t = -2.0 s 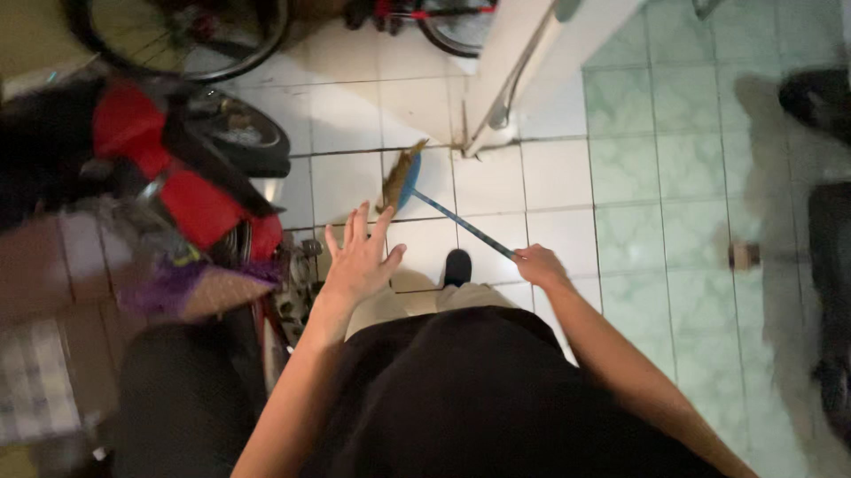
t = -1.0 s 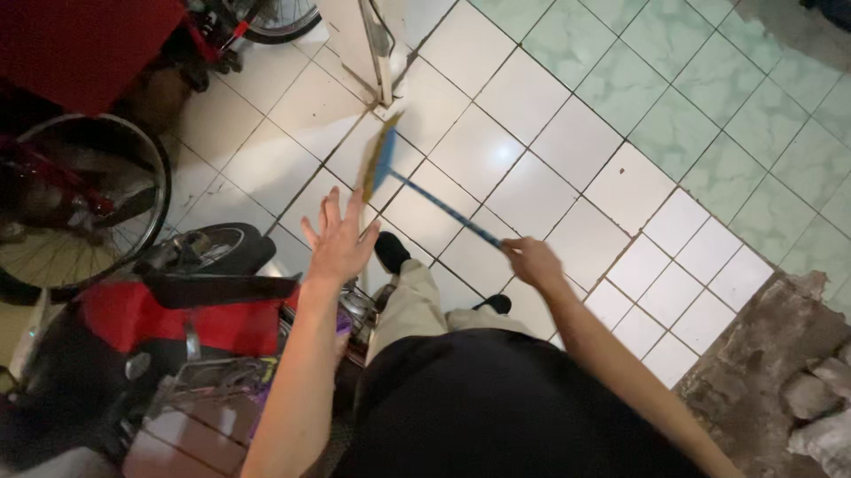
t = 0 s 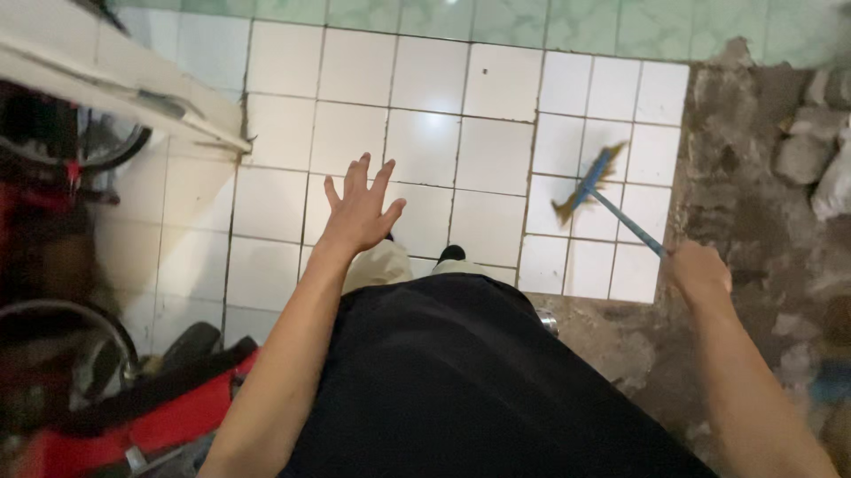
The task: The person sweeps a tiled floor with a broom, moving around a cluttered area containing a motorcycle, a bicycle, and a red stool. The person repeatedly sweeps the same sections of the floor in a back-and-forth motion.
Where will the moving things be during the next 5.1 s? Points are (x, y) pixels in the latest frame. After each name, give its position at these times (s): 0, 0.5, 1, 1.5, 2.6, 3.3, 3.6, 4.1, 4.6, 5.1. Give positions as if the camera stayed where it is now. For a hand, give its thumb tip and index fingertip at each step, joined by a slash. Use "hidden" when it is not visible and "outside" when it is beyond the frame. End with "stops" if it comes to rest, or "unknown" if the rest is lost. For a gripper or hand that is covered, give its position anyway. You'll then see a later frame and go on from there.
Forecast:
blue broom with tan bristles: (600, 198) (467, 85) (617, 110) (728, 103) (845, 17) outside outside outside outside outside
left hand: (403, 203)/(390, 162) (477, 117)/(473, 79) (517, 43)/(515, 9) (660, 21)/outside outside outside outside outside outside outside
right hand: (668, 256)/(680, 262) (551, 161)/(548, 160) (703, 205)/(698, 204) (795, 201)/(798, 203) outside outside outside outside outside outside

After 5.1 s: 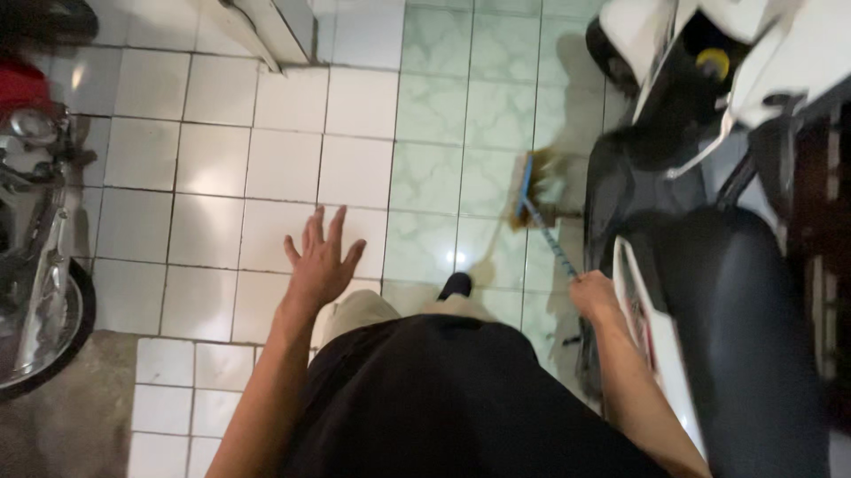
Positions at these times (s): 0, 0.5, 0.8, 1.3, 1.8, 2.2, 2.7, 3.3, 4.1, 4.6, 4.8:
blue broom with tan bristles: (533, 212) (418, 141) (425, 51) outside outside outside outside outside outside outside outside
left hand: (362, 244)/(340, 208) (377, 141)/(358, 108) (373, 63)/(362, 31) outside outside outside outside outside outside outside outside
right hand: (573, 278)/(575, 280) (501, 193)/(498, 193) (508, 137)/(507, 134) (512, 50)/(519, 59) outside outside/(482, 3) outside outside outside outside outside/(317, 13)

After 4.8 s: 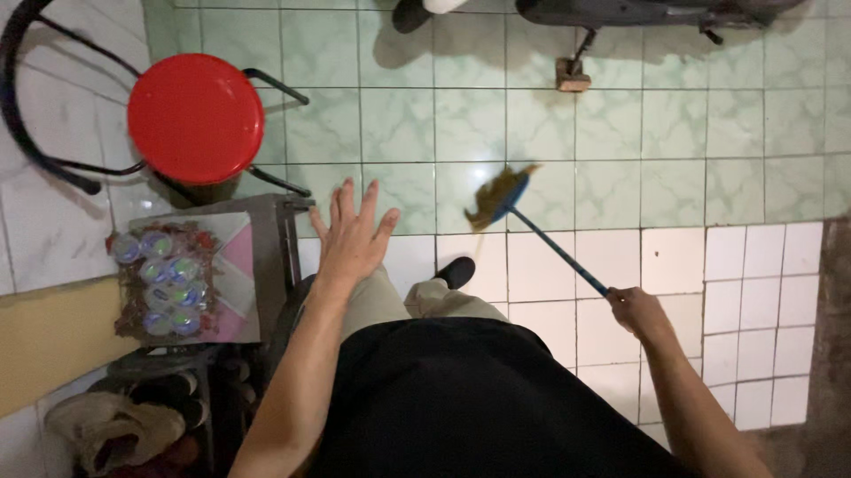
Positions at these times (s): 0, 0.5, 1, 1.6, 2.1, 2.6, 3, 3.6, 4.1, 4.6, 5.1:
blue broom with tan bristles: (524, 219) (443, 168) (550, 233) (566, 182) (683, 272) (777, 347) (751, 415) outside outside outside outside
left hand: (396, 213)/(373, 185) (448, 213)/(434, 178) (468, 200)/(458, 163) (586, 195)/(581, 157) (730, 232)/(726, 189) (824, 253)/(831, 225) outside outside outside outside outside
right hand: (610, 293)/(608, 296) (521, 260)/(520, 251) (627, 325)/(626, 324) (633, 275)/(629, 270) (765, 369)/(759, 368) (803, 472)/(793, 472) (733, 476)/outside (839, 383)/(818, 380) outside outside outside

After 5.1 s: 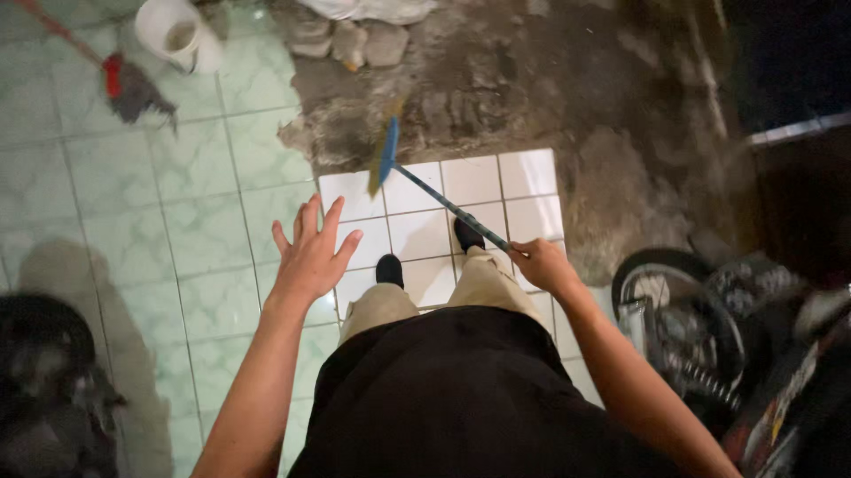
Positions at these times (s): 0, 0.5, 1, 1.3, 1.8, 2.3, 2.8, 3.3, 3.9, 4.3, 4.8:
blue broom with tan bristles: (410, 177) (407, 256) (471, 255) (544, 209) (506, 291) (597, 152) (515, 195) (445, 142) (291, 171) (269, 221) (137, 92)
left hand: (358, 235)/(338, 201) (439, 267)/(401, 253) (506, 336)/(464, 331) (559, 364)/(515, 359) (599, 328)/(554, 329) (616, 285)/(571, 288) (591, 241)/(547, 242) (481, 239)/(443, 248) (375, 222)/(339, 238) (291, 214)/(264, 246) (266, 243)/(253, 282)
right hand: (506, 248)/(507, 241) (501, 230)/(496, 227) (574, 204)/(571, 203) (658, 169)/(654, 163) (606, 225)/(595, 219) (714, 92)/(707, 93) (621, 146)/(608, 143) (532, 63)/(522, 64) (381, 102)/(381, 97) (296, 112)/(288, 117) outside

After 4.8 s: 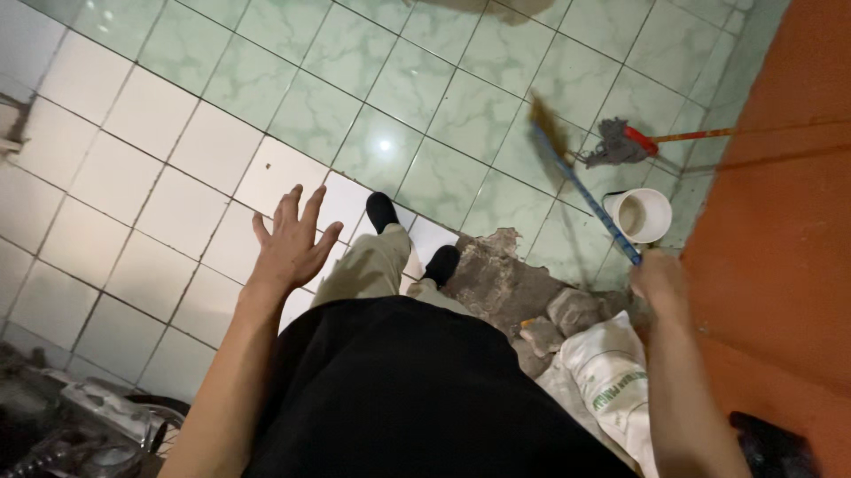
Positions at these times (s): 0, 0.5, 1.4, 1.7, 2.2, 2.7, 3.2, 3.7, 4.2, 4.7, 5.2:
blue broom with tan bristles: (573, 175) (434, 140) outside (361, 14) (235, 21) (95, 73) outside outside outside outside outside
left hand: (338, 227)/(319, 189) (367, 133)/(348, 102) (284, 48)/(252, 42) (264, 27)/(227, 27) (155, 39)/(122, 44) (49, 68)/(20, 82) outside outside outside outside outside
right hand: (640, 269)/(643, 267) (495, 198)/(494, 195) (526, 6)/(532, 7) outside outside outside outside outside outside outside outside

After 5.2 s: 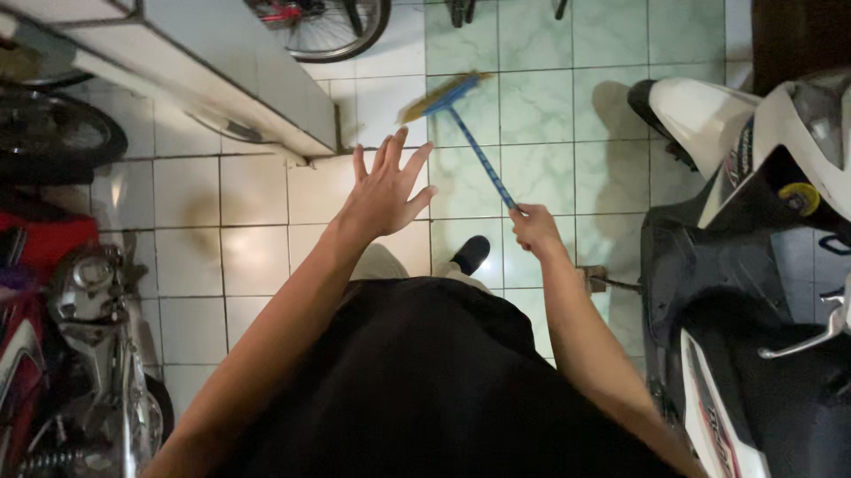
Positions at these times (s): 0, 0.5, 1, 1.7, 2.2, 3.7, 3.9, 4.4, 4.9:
blue broom with tan bristles: (457, 119) (544, 176) (542, 47) (617, 44) outside (498, 92) (446, 173) (326, 277) (304, 328)
left hand: (433, 192)/(427, 144) (446, 138)/(446, 96) (492, 14)/outside outside outside outside outside (438, 158)/(470, 183) (377, 315)/(394, 346)
right hand: (510, 211)/(509, 218) (576, 283)/(573, 284) (556, 162)/(560, 164) (632, 138)/(629, 145) (605, 19)/(601, 28) (413, 153)/(417, 162) (342, 217)/(345, 229) (207, 256)/(209, 261) (197, 247)/(195, 249)

